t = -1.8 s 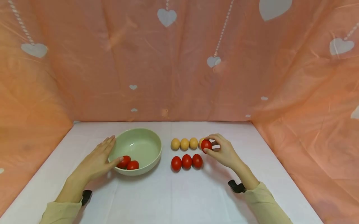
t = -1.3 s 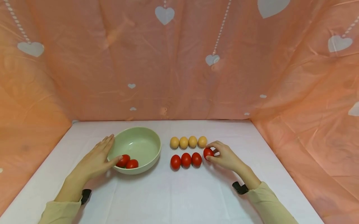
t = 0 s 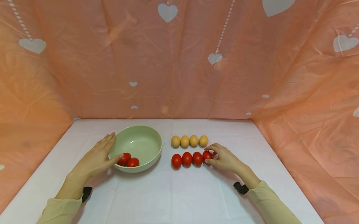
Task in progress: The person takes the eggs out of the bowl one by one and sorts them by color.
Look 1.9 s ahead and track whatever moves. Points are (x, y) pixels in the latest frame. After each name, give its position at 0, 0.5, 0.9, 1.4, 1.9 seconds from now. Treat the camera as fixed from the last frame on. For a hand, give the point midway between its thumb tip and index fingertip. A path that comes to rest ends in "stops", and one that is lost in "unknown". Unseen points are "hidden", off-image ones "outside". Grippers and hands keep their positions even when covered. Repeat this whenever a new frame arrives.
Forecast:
right hand: (203, 156) (199, 148) (179, 143) (151, 144) (132, 153)

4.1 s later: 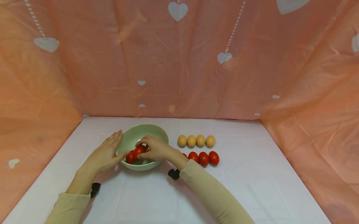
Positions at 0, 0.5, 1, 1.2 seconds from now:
red egg: (140, 151) (146, 144) (166, 137) (177, 136)
right hand: (135, 152) (142, 144) (163, 137) (173, 137)

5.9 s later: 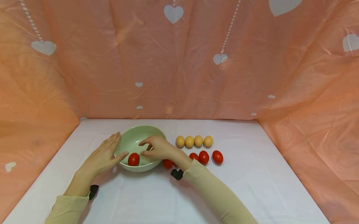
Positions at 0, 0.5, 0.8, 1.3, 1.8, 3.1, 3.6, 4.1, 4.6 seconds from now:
red egg: (134, 160) (138, 160) (138, 160) (139, 154) (152, 146) (216, 134) (229, 145) (231, 154) (230, 157)
right hand: (138, 150) (133, 160) (133, 160) (134, 154) (147, 144) (208, 134) (222, 144) (224, 153) (221, 155)

